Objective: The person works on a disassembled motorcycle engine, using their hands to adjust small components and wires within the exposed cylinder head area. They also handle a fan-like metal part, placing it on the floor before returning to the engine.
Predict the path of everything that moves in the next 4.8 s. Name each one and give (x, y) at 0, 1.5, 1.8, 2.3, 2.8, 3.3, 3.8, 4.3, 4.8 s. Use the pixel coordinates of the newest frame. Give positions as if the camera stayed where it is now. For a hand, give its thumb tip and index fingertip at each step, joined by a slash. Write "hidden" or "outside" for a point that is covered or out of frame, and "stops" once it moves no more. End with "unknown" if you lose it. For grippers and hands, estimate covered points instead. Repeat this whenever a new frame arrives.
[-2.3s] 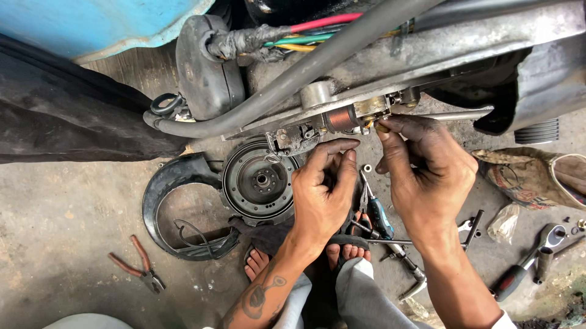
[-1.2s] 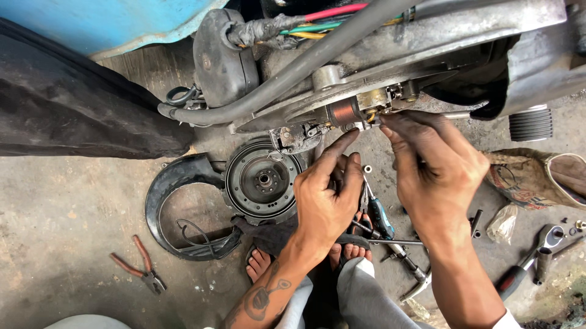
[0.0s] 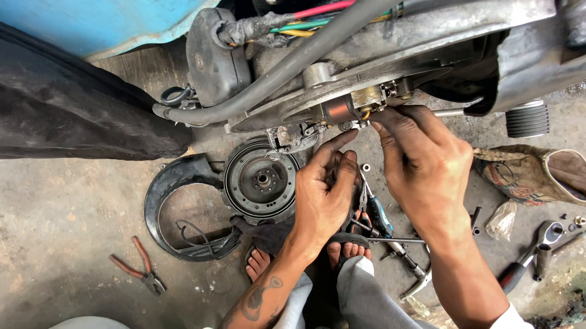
finned metal flywheel: (263, 179) (263, 179) (263, 179) (263, 179) (263, 179) (263, 179) (263, 179) (268, 191) (260, 207)
small yellowish sandpaper strip: (367, 123) (364, 124) (365, 124) (367, 123) (385, 129) hidden hidden hidden hidden
left hand: (351, 156)/(356, 133) (356, 134)/(356, 124) (351, 145)/(355, 123) (358, 154)/(357, 125) (356, 154)/(363, 131) (265, 206)/(261, 199) (283, 228)/(267, 199) (274, 219)/(266, 201) (229, 203)/(234, 206)
right hand: (382, 122)/(378, 113) (378, 118)/(374, 115) (383, 117)/(374, 118) (382, 122)/(375, 120) (394, 131)/(394, 127) (299, 203)/(300, 194) (302, 199)/(299, 196) (308, 193)/(303, 188) (296, 181)/(295, 182)

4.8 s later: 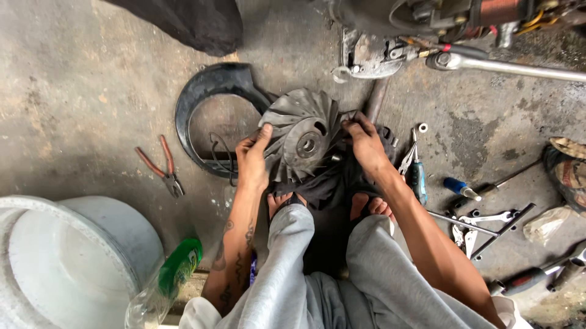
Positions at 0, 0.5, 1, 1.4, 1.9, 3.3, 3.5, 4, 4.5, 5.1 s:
finned metal flywheel: (302, 139) (302, 133) (312, 137) (311, 134) (315, 132) (307, 103) (305, 102) (312, 98) stops
small yellowish sandpaper strip: hidden hidden hidden hidden hidden hidden hidden hidden (472, 94) (486, 90)
left hand: (272, 124)/(277, 129) (266, 119)/(272, 133) (277, 120)/(278, 125) (284, 121)/(274, 120) (289, 127)/(271, 113) (280, 78)/(272, 67) (278, 78)/(272, 69) (277, 80)/(261, 73) (450, 116)/(459, 39) (491, 107)/(536, 32)
right hand: (345, 122)/(343, 123) (345, 128)/(343, 129) (352, 137)/(351, 133) (347, 143)/(343, 138) (359, 140)/(355, 137) (329, 136)/(327, 128) (329, 137)/(324, 135) (351, 137)/(344, 131) (478, 106)/(520, 48) (491, 99)/(511, 51)

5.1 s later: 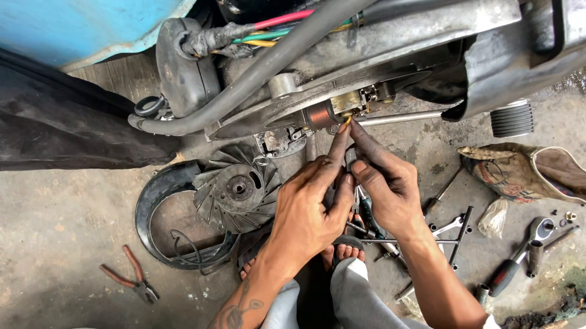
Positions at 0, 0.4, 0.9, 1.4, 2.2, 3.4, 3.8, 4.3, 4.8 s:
small yellowish sandpaper strip: (351, 157) (357, 152) (348, 158) (344, 163) (353, 140) (350, 162) (357, 126) stops
left hand: (347, 177)/(345, 129) (347, 177)/(340, 127) (340, 178)/(339, 128) (338, 171)/(340, 162) (335, 164)/(338, 148) (345, 168)/(340, 164) (328, 153)/(331, 144) (328, 152)/(336, 146) (328, 152)/(335, 148)
right hand: (355, 164)/(356, 127) (362, 157)/(355, 127) (355, 166)/(354, 129) (348, 167)/(349, 150) (362, 136)/(365, 129) (355, 167)/(361, 164) (366, 123)/(369, 121) stops

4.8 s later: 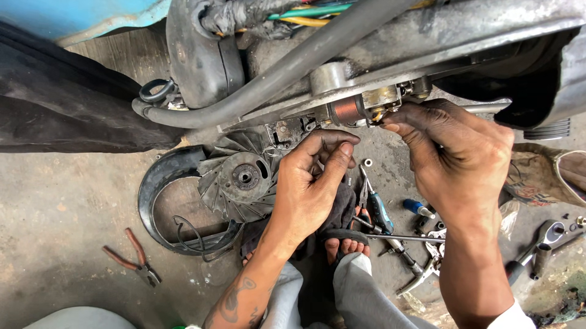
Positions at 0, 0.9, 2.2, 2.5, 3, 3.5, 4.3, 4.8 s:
small yellowish sandpaper strip: (380, 122) (383, 120) (379, 120) (378, 119) (380, 119) (377, 121) (378, 121) (376, 145)
left hand: (349, 149)/(356, 144) (373, 130)/(371, 123) (363, 132)/(364, 125) (366, 129)/(362, 123) (366, 130)/(364, 124) (363, 131)/(358, 126) (365, 132)/(362, 126) (365, 149)/(365, 146)
right hand: (394, 117)/(393, 115) (398, 119)/(394, 115) (393, 119)/(394, 117) (395, 117)/(396, 116) (396, 118)/(397, 115) (392, 120)/(393, 120) (396, 120)/(394, 120) (384, 150)/(392, 138)

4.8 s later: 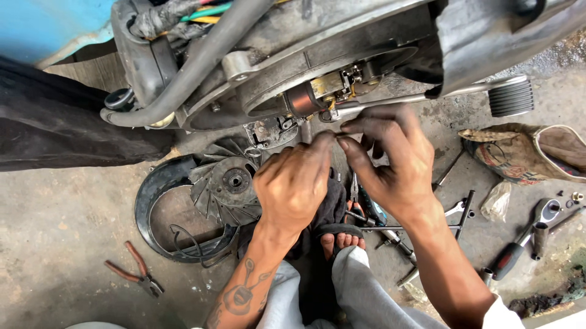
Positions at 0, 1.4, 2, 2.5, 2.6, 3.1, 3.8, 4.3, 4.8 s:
small yellowish sandpaper strip: (338, 134) (368, 129) (333, 135) (341, 120) (342, 118) (351, 120) (356, 125) (334, 121) (343, 130)
left hand: (329, 140)/(327, 136) (333, 116)/(357, 109) (322, 141)/(332, 141) (324, 135)/(332, 125) (328, 136)/(335, 125) (325, 136)/(332, 124) (327, 135)/(334, 121) (326, 127)/(332, 125) (320, 131)/(329, 122)
right hand: (345, 139)/(351, 126) (371, 132)/(373, 127) (346, 138)/(341, 133) (354, 121)/(355, 117) (355, 116)/(351, 113) (362, 124)/(363, 121) (362, 132)/(363, 124) (347, 132)/(343, 126) (353, 141)/(351, 132)

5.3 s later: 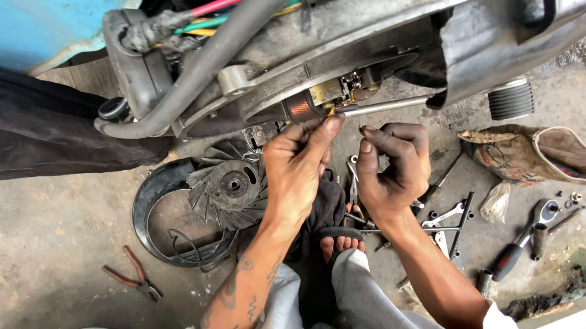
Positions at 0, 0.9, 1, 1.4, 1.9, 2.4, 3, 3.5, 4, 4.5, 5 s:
small yellowish sandpaper strip: (362, 130) (398, 131) (394, 120) (391, 117) (341, 133) (346, 138) (336, 155) (335, 141) (333, 128) (335, 127) (333, 131)
left hand: (334, 123)/(337, 118) (315, 138)/(315, 133) (320, 135)/(323, 131) (325, 139)/(334, 127) (318, 143)/(327, 133) (294, 162)/(303, 164) (322, 162)/(321, 162) (324, 151)/(330, 148) (319, 128)/(331, 136) (324, 128)/(335, 143) (323, 133)/(333, 145)
right hand: (370, 137)/(367, 130) (403, 133)/(403, 134) (401, 123)/(401, 122) (398, 123)/(398, 119) (347, 150)/(344, 146) (357, 144)/(353, 135) (338, 155)/(341, 154) (340, 142)/(346, 127) (343, 120)/(349, 128) (348, 118)/(357, 126) (342, 126)/(348, 132)

